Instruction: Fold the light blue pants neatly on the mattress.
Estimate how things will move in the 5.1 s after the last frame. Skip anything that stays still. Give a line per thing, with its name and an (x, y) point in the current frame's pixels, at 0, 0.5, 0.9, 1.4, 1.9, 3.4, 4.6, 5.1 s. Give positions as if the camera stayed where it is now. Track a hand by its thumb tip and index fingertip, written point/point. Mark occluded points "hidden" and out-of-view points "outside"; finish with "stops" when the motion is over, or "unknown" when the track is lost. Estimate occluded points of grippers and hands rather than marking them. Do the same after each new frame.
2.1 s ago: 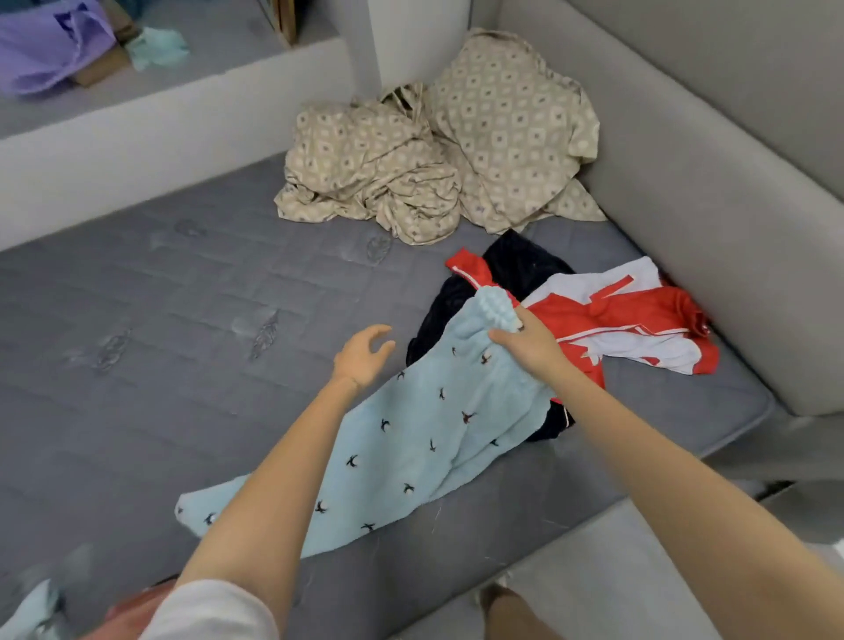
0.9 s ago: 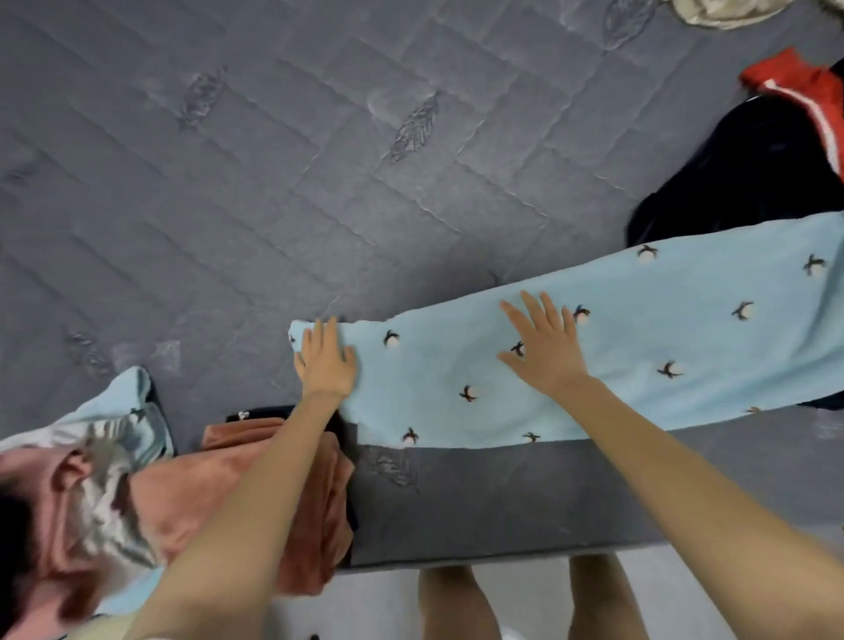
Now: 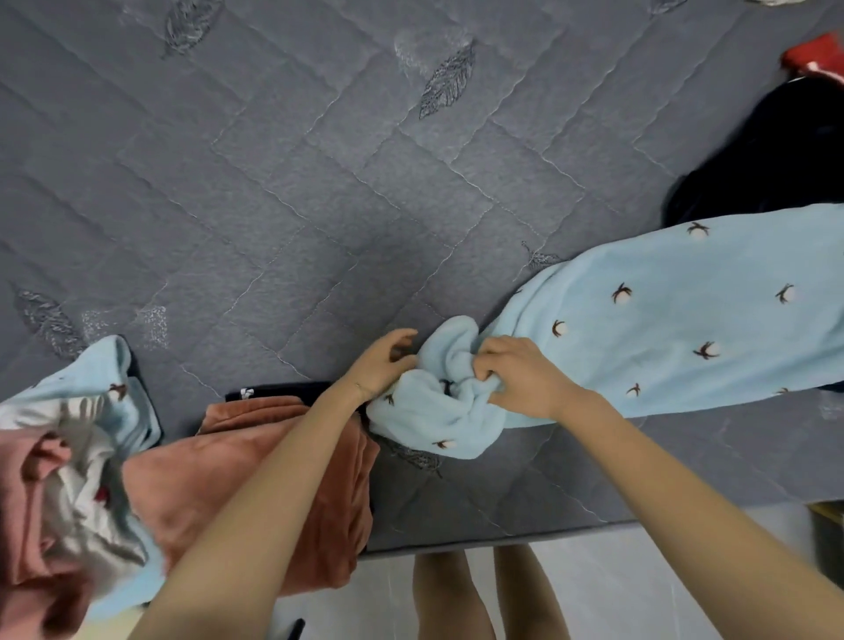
light blue patterned pants: (640, 330) (646, 327) (607, 331) (598, 329) (589, 329) (628, 332) (695, 312) (686, 335)
left hand: (414, 359)/(416, 338) (432, 349)/(428, 332) (342, 323)/(331, 314) (356, 326)/(337, 315) (315, 261)/(311, 280) (416, 306)/(400, 271) (803, 288)/(785, 243) (655, 240)/(657, 254)
right hand: (479, 393)/(487, 382) (515, 374)/(499, 354) (453, 284)/(446, 268) (472, 320)/(480, 290) (489, 326)/(500, 290) (476, 333)/(491, 288) outside (691, 242)/(704, 252)

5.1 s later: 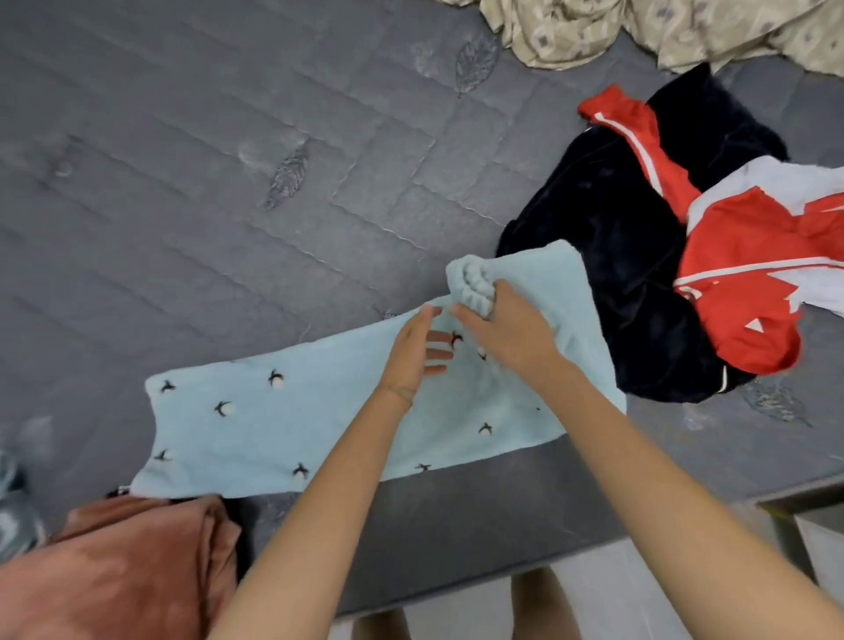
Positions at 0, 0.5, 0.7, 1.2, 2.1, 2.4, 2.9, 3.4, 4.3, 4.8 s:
light blue patterned pants: (455, 389) (314, 401) (306, 405) (269, 403) (301, 400) (298, 404) (176, 421) (147, 421) (242, 395) (359, 399)
left hand: (428, 304)/(447, 311) (234, 380)/(229, 385) (244, 402)/(234, 403) (155, 409)/(156, 400) (349, 422)/(319, 366) (345, 422)/(314, 371) (132, 400)/(167, 390) (94, 405)/(92, 410) (185, 376)/(206, 366) (339, 349)/(334, 339)
right hand: (452, 302)/(477, 307) (241, 438)/(229, 405) (244, 447)/(232, 409) (286, 414)/(303, 373) (403, 382)/(422, 365) (407, 379)/(415, 368) (178, 397)/(206, 355) (165, 436)/(166, 397) (306, 377)/(326, 356) (405, 438)/(417, 431)

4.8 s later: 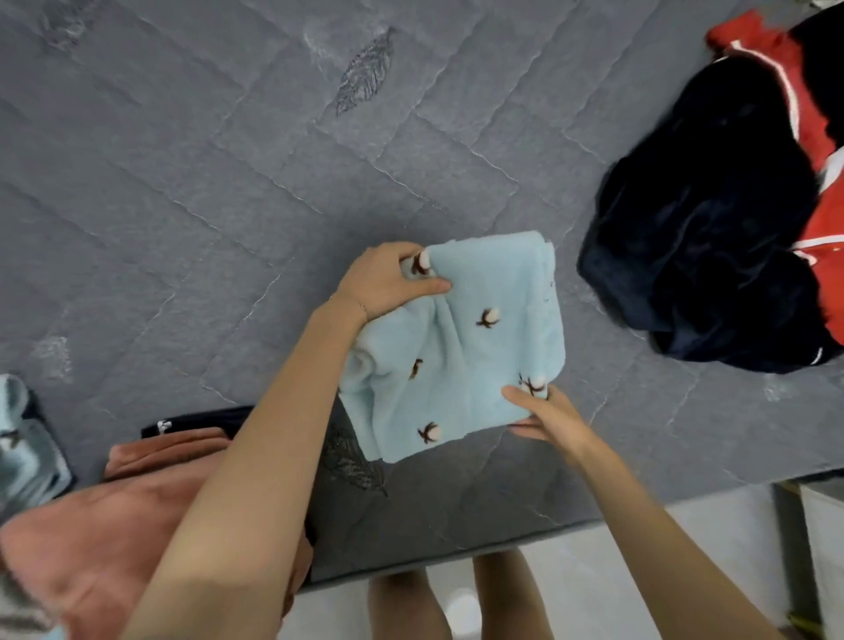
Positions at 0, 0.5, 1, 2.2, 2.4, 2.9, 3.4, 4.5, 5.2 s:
light blue patterned pants: (459, 343) (446, 339) (449, 323) (442, 330) (440, 326) (448, 336) (270, 471) (163, 518) (130, 504)
left hand: (450, 283)/(435, 272) (375, 337)/(353, 353) (319, 278)/(330, 316) (385, 353)/(362, 344) (391, 328)/(365, 340) (393, 342)/(398, 339) (100, 535)/(150, 488) outside/(17, 531) outside
right hand: (501, 390)/(504, 383) (507, 299)/(515, 311) (540, 263)/(559, 295) (500, 323)/(550, 285) (493, 313)/(508, 288) (509, 317)/(497, 311) (350, 455)/(351, 420) (202, 506)/(236, 479) outside

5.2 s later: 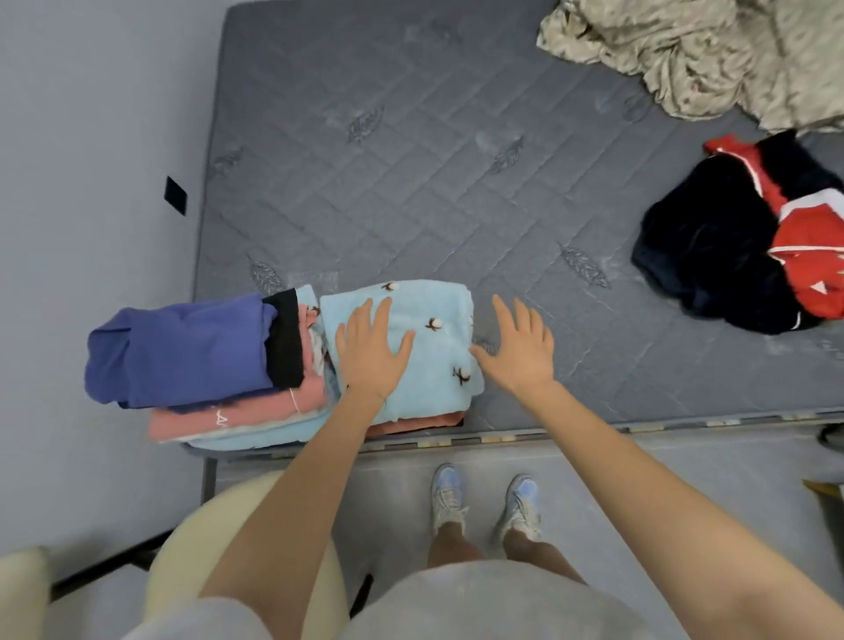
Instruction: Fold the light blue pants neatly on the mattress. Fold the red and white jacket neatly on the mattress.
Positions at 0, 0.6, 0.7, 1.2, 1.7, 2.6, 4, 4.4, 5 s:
red and white jacket: (811, 244) (811, 244) (811, 244) (811, 244) (811, 244) (811, 244) outside (733, 204) (642, 254)
left hand: (407, 330)/(383, 298) (642, 271)/(616, 223) (703, 270)/(675, 219) outside outside (806, 243)/(775, 228) outside (792, 55)/(749, 106) (784, 109)/(761, 136)
right hand: (472, 343)/(500, 294) (696, 319)/(730, 272) (755, 323)/(790, 275) outside outside outside outside outside (734, 169)/(729, 152)

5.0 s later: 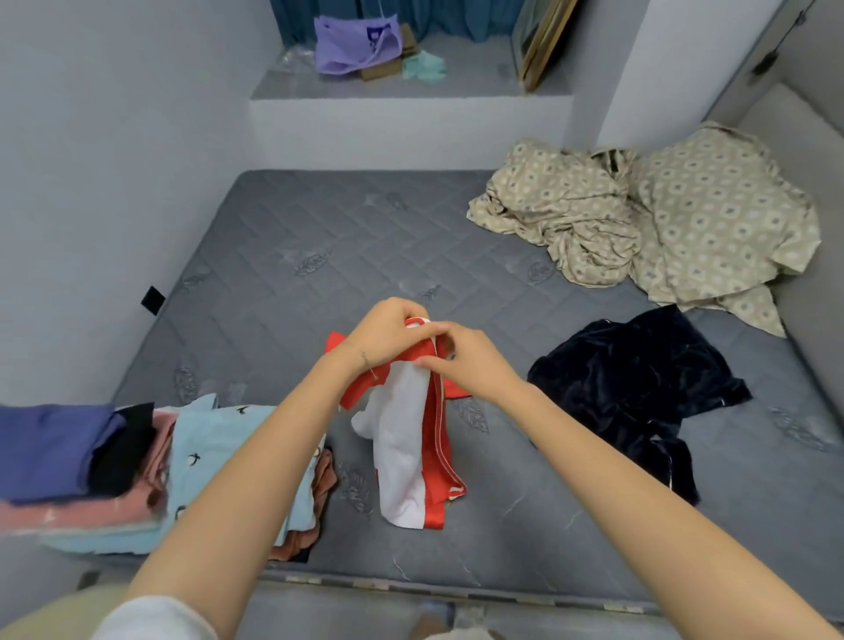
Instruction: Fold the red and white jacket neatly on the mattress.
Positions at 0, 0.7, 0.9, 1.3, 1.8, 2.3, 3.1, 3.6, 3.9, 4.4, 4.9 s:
red and white jacket: (411, 416) (370, 419) (349, 428) (355, 405) (368, 363) (368, 358) (451, 495) (440, 456) (437, 401) (438, 405) (445, 408)
left hand: (445, 324)/(423, 343) (328, 356)/(330, 358) (334, 354)/(324, 357) (322, 357)/(332, 338) (360, 330)/(373, 320) (341, 297)/(353, 296) (397, 320)/(376, 356) (396, 280)/(377, 301) (414, 309)/(400, 320) (411, 346)/(409, 331) (458, 375)/(458, 359)
right hand: (415, 363)/(425, 348) (367, 346)/(358, 342) (350, 371)/(359, 334) (363, 341)/(377, 353) (393, 262)/(381, 262) (467, 274)/(474, 294) (605, 323)/(603, 358) (536, 287)/(556, 316) (511, 325)/(522, 345) (486, 352)/(499, 341) (516, 390)/(537, 374)

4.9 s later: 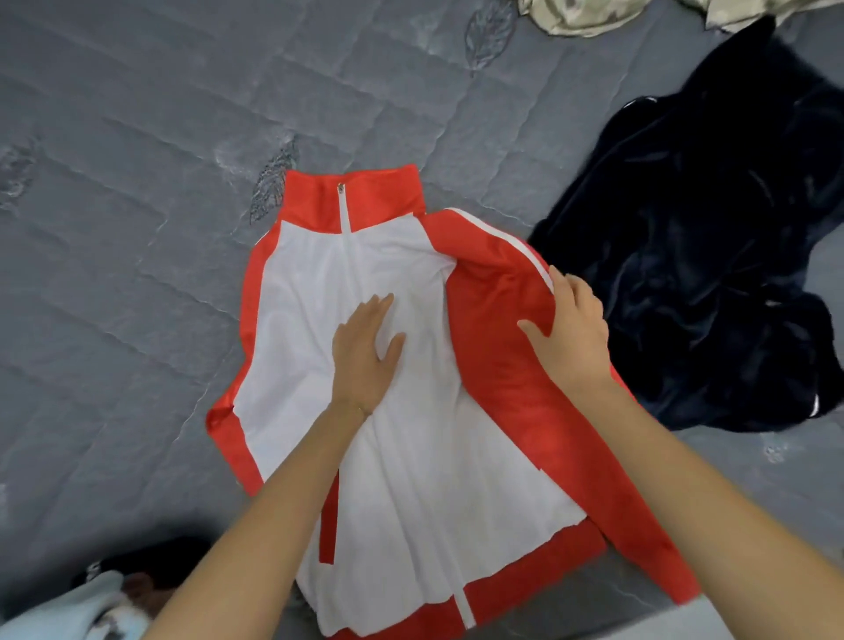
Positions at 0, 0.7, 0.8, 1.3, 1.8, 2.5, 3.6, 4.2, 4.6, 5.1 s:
red and white jacket: (396, 416) (422, 390) (423, 390) (491, 348) (524, 348) (441, 394) (379, 404) (370, 382) (377, 382) (341, 380)
left hand: (399, 331)/(386, 295) (568, 273)/(567, 279) (577, 244)/(578, 252) (660, 212)/(665, 182) (743, 212)/(742, 203) (544, 268)/(534, 225) (222, 395)/(240, 399) (252, 352)/(265, 347) (278, 297)/(279, 282) (252, 269)/(256, 267)
right hand: (522, 321)/(555, 273) (576, 311)/(580, 307) (582, 337)/(579, 325) (722, 237)/(722, 268) (779, 282)/(789, 290) (626, 283)/(642, 236) (263, 371)/(298, 339) (306, 329)/(326, 348) (324, 326)/(333, 339) (253, 258)/(245, 256)

